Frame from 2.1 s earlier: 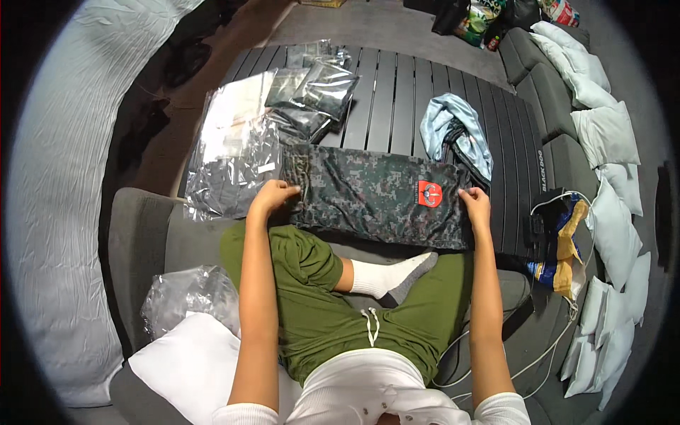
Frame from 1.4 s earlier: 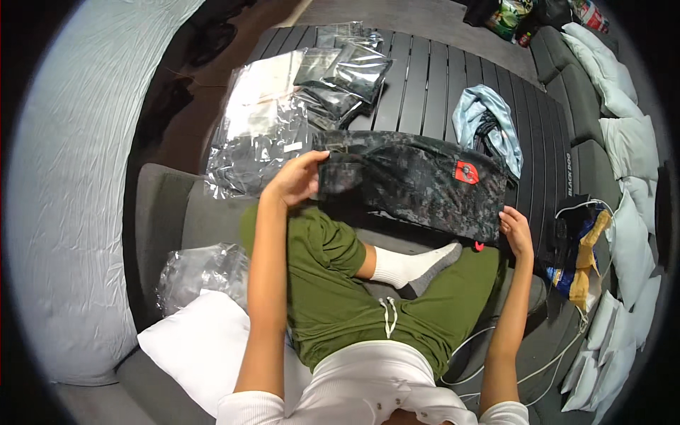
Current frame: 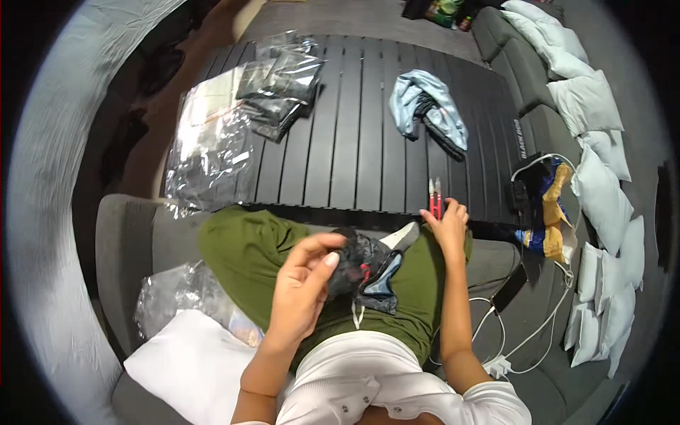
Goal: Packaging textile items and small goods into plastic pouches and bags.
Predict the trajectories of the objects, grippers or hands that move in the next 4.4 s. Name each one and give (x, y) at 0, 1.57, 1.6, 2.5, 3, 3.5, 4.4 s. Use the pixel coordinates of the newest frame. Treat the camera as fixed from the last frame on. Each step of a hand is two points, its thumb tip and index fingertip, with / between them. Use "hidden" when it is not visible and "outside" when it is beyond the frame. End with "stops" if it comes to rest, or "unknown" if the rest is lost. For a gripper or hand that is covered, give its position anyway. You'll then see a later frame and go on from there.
camouflage neck gaiter with red emblem: (363, 270) (366, 259) (384, 249) (382, 253) (379, 252) (380, 252) (266, 264)
red-handled thread snips: (435, 199) (407, 285) (408, 284) (447, 272) (417, 287) (412, 283) (389, 276)
left hand: (332, 257)/(343, 248) (374, 289)/(345, 235) (374, 289)/(345, 235) (378, 287)/(364, 239) (377, 288)/(369, 250) (375, 288)/(362, 258) (148, 270)/(142, 257)
right hand: (428, 210)/(451, 201) (388, 295)/(407, 278) (387, 295)/(407, 279) (430, 281)/(437, 272) (395, 295)/(420, 285) (393, 291)/(417, 285) (375, 287)/(388, 276)

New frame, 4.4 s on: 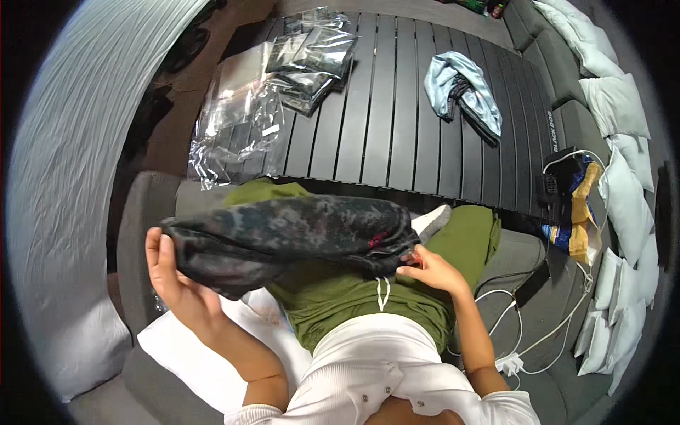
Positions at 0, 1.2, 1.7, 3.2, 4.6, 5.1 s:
camouflage neck gaiter with red emblem: (292, 239) (357, 226) (351, 232) (343, 235) (336, 123) (394, 146)
red-handled thread snips: (414, 259) (449, 216) (455, 214) (529, 202) stops
pile of light blue and dark fabric: (462, 95) (462, 95) (462, 95) (459, 88) (528, 159) (528, 159)
left hand: (167, 241)/(161, 227) (377, 177)/(388, 197) (347, 183)/(356, 182) (332, 220)/(319, 221) (141, 0)/outside (301, 124)/(305, 130)
right hand: (400, 269)/(414, 259) (420, 217)/(438, 220) (416, 231)/(440, 227) (466, 108)/(488, 111) (494, 165)/(486, 133) (483, 149)/(493, 149)

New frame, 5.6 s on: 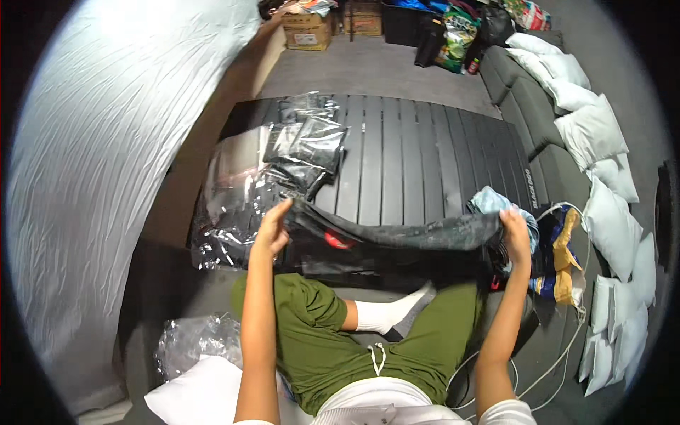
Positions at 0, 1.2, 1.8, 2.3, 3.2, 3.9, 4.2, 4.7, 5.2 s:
camouflage neck gaiter with red emblem: (391, 240) (383, 241) (386, 236) (416, 243) (396, 227) (391, 238) (390, 233) (388, 223) (384, 221)
left hand: (290, 201)/(297, 201) (296, 209)/(300, 219) (266, 211)/(271, 209) (229, 210)/(235, 212) (276, 187)/(273, 181) (285, 260)/(286, 256) (289, 243)/(287, 240) (294, 203)/(289, 206) (291, 203)/(286, 206)
right hand: (501, 210)/(495, 216) (460, 208)/(466, 208) (516, 203)/(511, 203) (546, 221)/(546, 224) (509, 203)/(512, 199) (485, 263)/(483, 261) (486, 245)/(489, 243) (475, 207)/(479, 202) (468, 207)/(475, 205)

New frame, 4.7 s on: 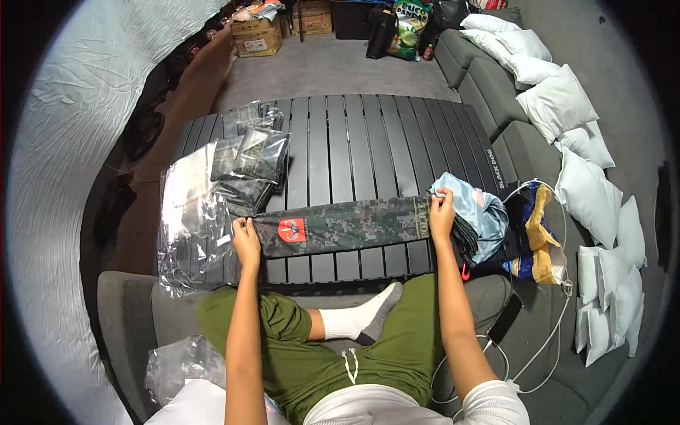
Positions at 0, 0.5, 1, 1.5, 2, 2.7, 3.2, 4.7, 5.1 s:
camouflage neck gaiter with red emblem: (343, 226) (339, 225) (340, 227) (345, 244) (339, 274) (345, 251) (327, 194) (339, 223) (342, 230)
left hand: (248, 218)/(244, 221) (243, 218)/(239, 222) (235, 244)/(231, 244) (216, 260)/(215, 253) (181, 267)/(172, 253) (206, 224)/(208, 216) (206, 231)/(208, 225) (258, 218)/(252, 212) (295, 237)/(284, 217)
right hand: (436, 196)/(440, 191) (428, 197)/(436, 194) (443, 209)/(445, 208) (471, 227)/(472, 219) (495, 228)/(500, 217) (484, 205)/(480, 196) (486, 208)/(480, 199) (426, 193)/(424, 184) (391, 220)/(393, 199)

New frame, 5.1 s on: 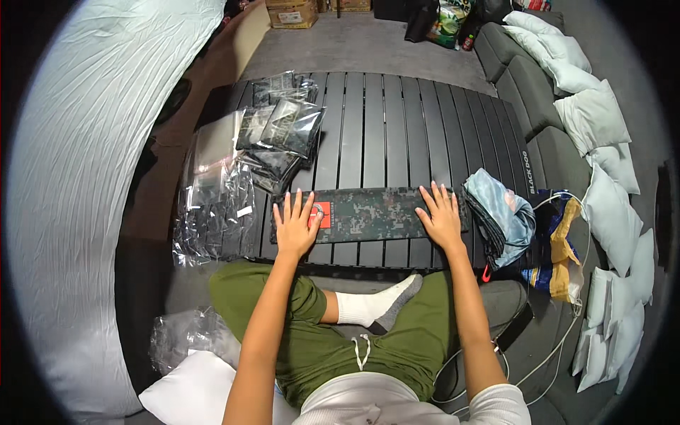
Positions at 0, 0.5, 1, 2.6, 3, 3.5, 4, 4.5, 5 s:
left hand: (319, 216)/(309, 194) (303, 216)/(283, 199) (362, 216)/(358, 208) (277, 210)/(279, 212) (279, 207)/(273, 208) (278, 202)/(271, 197) (277, 206)/(272, 212) (277, 210)/(272, 217) (276, 218)/(269, 217)
right hand: (420, 210)/(424, 188) (460, 218)/(469, 210) (462, 228)/(473, 227) (459, 221)/(450, 213) (467, 220)/(465, 222) (459, 207)/(460, 196) (465, 205)/(468, 191) (473, 208)/(474, 196) (469, 206)/(469, 200)

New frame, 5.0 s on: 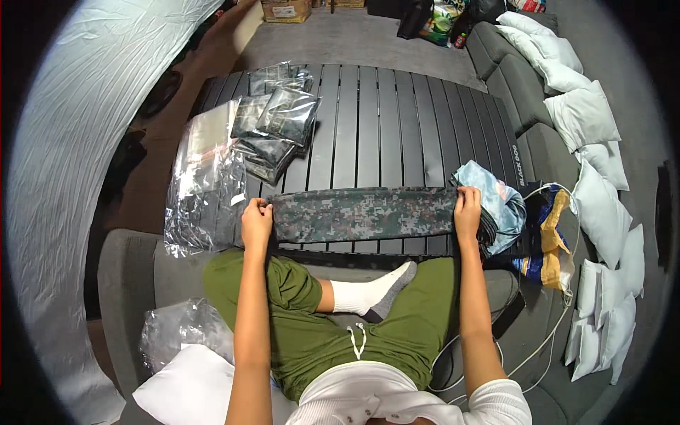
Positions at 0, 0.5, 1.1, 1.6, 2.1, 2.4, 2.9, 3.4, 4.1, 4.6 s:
camouflage neck gaiter with red emblem: (363, 215) (364, 214) (368, 212) (346, 210) (322, 210) (320, 210) (318, 209) (315, 210) (349, 222) (353, 215)
left hand: (270, 206)/(263, 205) (277, 203)/(266, 195) (305, 211)/(282, 189) (377, 196)/(385, 193) (297, 199)/(303, 199) (284, 197)/(279, 199) (274, 197)/(271, 197) (297, 199)/(289, 186) (352, 228)/(365, 204) (349, 273)/(366, 234)
right hand: (462, 195)/(461, 189) (460, 192)/(460, 185) (450, 213)/(461, 209) (423, 207)/(430, 200) (341, 288)/(338, 269) (355, 275)/(354, 257) (361, 270)/(360, 254) (355, 240)/(352, 228) (366, 266)/(380, 237) (391, 256)/(369, 238)

